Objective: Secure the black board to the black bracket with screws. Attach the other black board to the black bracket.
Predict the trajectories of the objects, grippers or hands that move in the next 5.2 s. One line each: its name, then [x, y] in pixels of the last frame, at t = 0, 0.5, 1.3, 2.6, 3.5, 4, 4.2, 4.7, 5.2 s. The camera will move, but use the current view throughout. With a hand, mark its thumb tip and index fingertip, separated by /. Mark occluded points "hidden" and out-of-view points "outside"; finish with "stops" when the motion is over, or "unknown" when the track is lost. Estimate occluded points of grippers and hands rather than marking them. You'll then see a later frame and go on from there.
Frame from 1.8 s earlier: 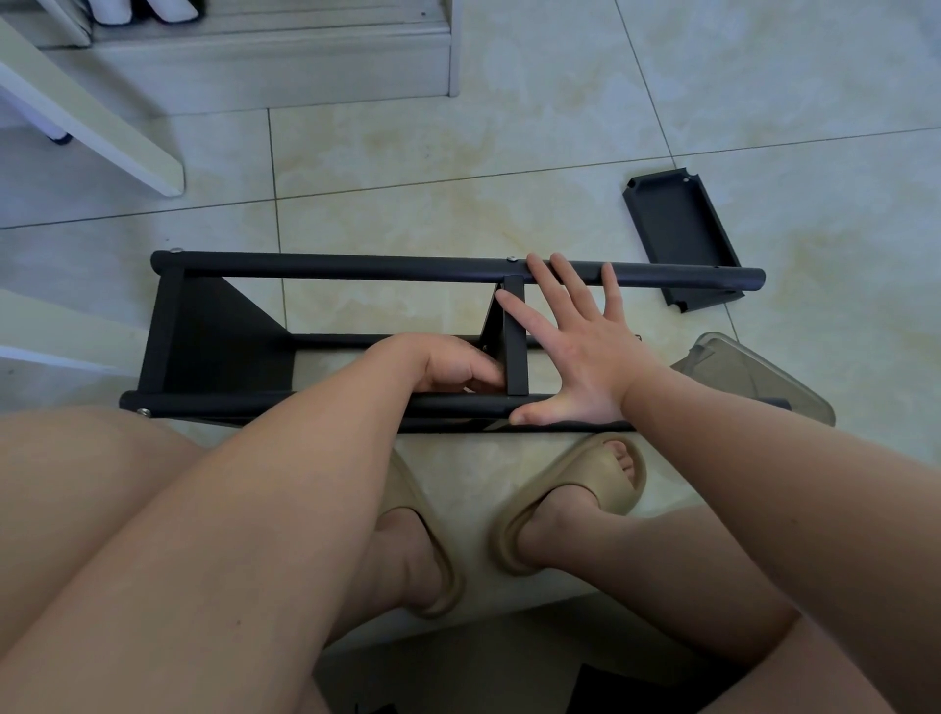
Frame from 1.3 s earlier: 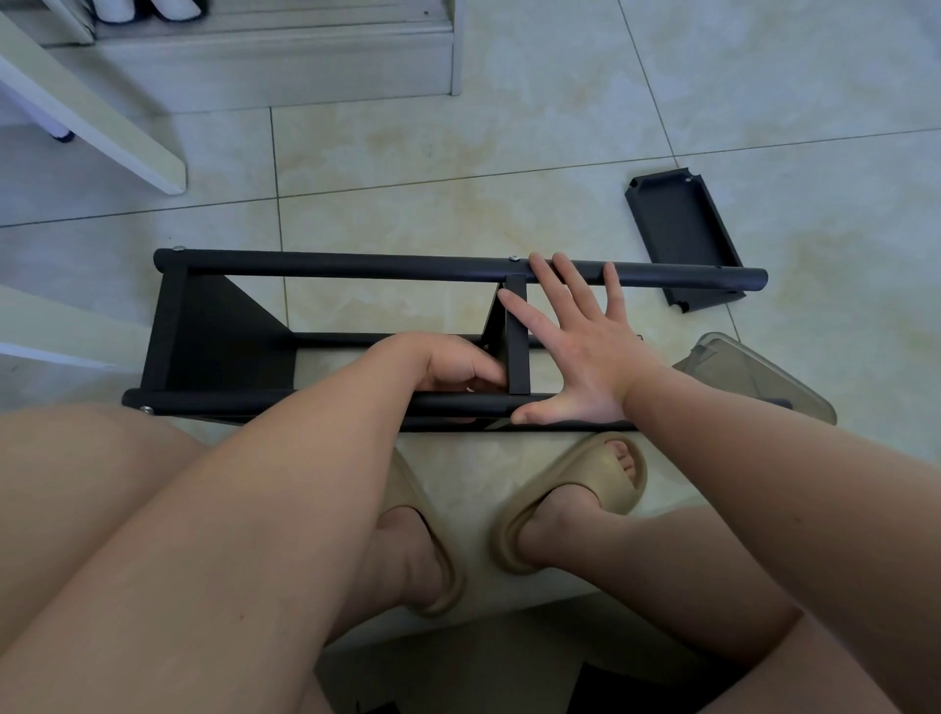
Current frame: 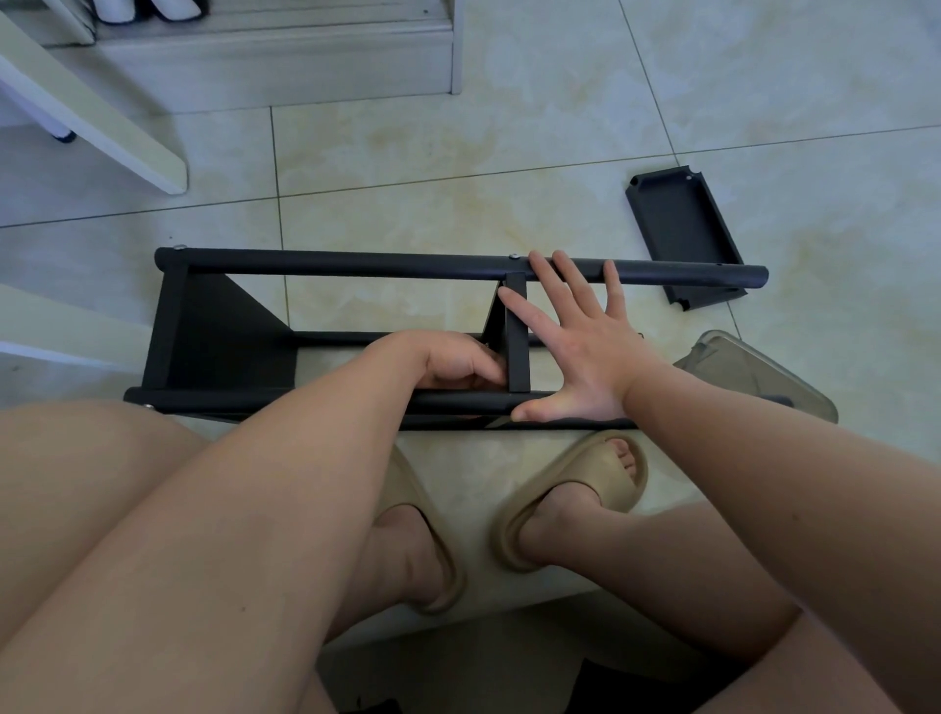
black shelf rack with tube legs: [447, 333] [445, 333] [468, 345] [371, 107] [438, 77] [428, 93] [429, 78] stops
left hand: [500, 390]/[512, 398] [500, 390]/[521, 392] [630, 432]/[618, 394] outside outside [286, 36]/[255, 61] [374, 180]/[327, 200] [612, 289]/[589, 296] [689, 285]/[657, 282]
right hand: [505, 412]/[505, 284] [507, 412]/[505, 285] [681, 390]/[671, 370] outside outside outside [651, 76]/[667, 26] [789, 239]/[796, 214] [745, 261]/[757, 241]

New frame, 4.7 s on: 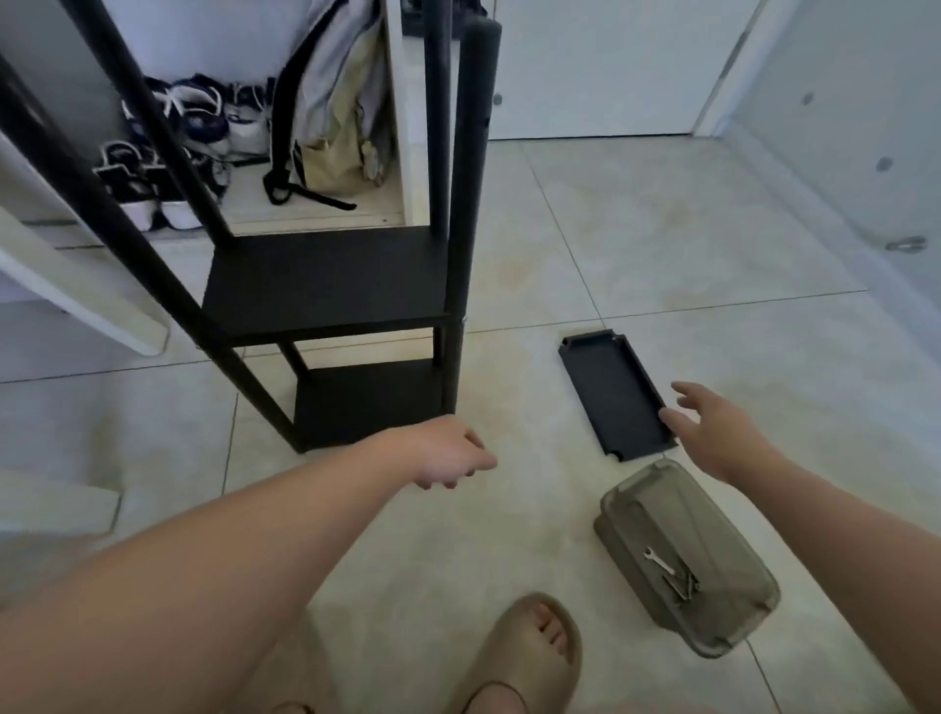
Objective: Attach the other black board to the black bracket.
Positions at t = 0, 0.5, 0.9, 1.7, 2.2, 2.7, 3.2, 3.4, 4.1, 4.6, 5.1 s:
black board with notched corners: [616, 393] [616, 393] [620, 392] [788, 303] hidden hidden outside outside outside outside outside
left hand: [496, 458]/[484, 462] [609, 441]/[584, 435] [618, 421]/[601, 422] [687, 316]/[675, 299] unknown
right hand: [662, 410]/[671, 385] [664, 416]/[675, 396] [648, 408]/[664, 400] [853, 322]/[861, 331] unknown

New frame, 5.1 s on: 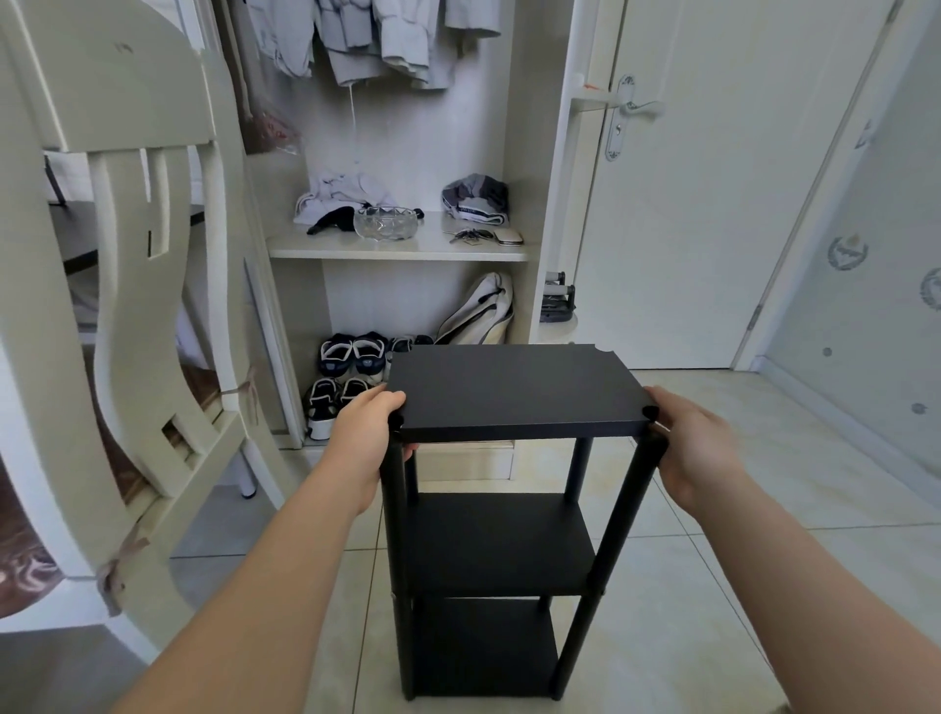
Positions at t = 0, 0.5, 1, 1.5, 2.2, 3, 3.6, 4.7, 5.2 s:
left hand: [397, 393]/[405, 386] [401, 389]/[409, 395] [406, 394]/[412, 399] [407, 398]/[410, 406] [406, 397]/[409, 407] [406, 397]/[414, 405] [411, 390]/[417, 406] [417, 401]/[420, 407] [415, 410]/[419, 417]
right hand: [644, 395]/[630, 399] [644, 391]/[637, 399] [643, 402]/[637, 413] [641, 398]/[643, 414] [638, 400]/[645, 412] [634, 394]/[636, 405] [634, 396]/[633, 405] [637, 400]/[635, 408] [637, 404]/[638, 413]

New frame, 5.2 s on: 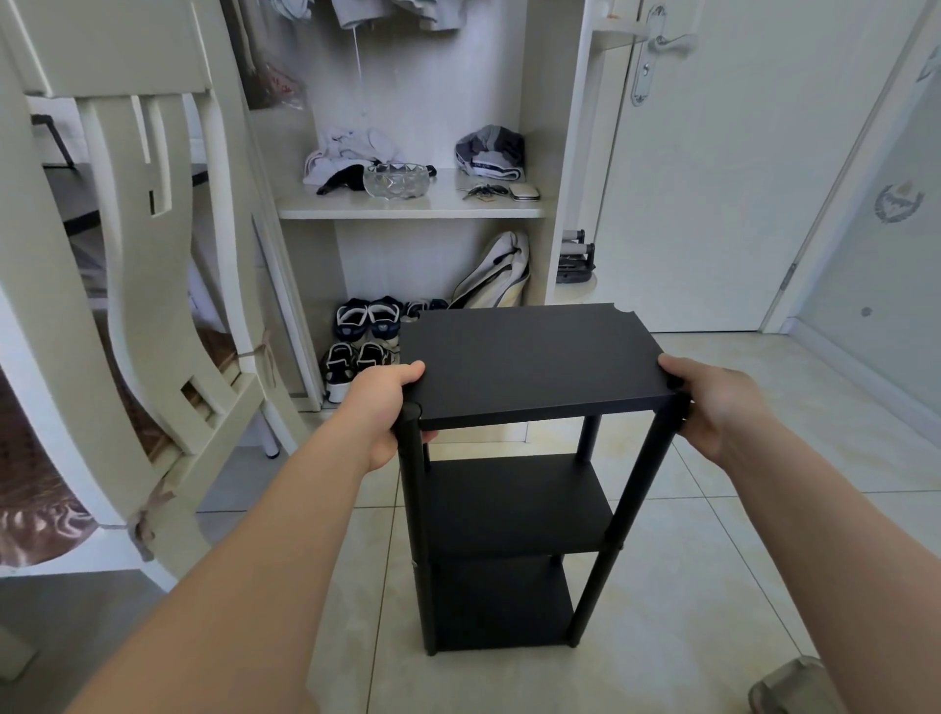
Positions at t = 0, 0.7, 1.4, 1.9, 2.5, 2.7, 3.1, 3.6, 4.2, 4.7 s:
black shelf rack with tube legs: [510, 509] [510, 509] [512, 515] [522, 480] [513, 493] [515, 490] [518, 498] [530, 509] [526, 507] [541, 508]
black board with notched corners: [532, 362] [530, 370] [526, 368] [518, 347] [528, 352] [536, 351] [531, 349] [539, 352] [533, 376] [562, 378]
left hand: [424, 368]/[428, 375] [421, 371]/[428, 376] [419, 370]/[427, 374] [474, 375]/[464, 378] [464, 367]/[460, 382] [493, 370]/[498, 396] [481, 382]/[492, 387] [529, 398]/[540, 402] [484, 362]/[489, 379] [442, 332]/[427, 356]
right hand: [655, 362]/[655, 371] [651, 375]/[658, 385] [650, 375]/[655, 403] [581, 372]/[580, 362] [553, 390]/[561, 365] [602, 374]/[587, 380] [594, 394]/[575, 390] [628, 365]/[644, 369] [630, 396]/[632, 403] [650, 419]/[643, 449]

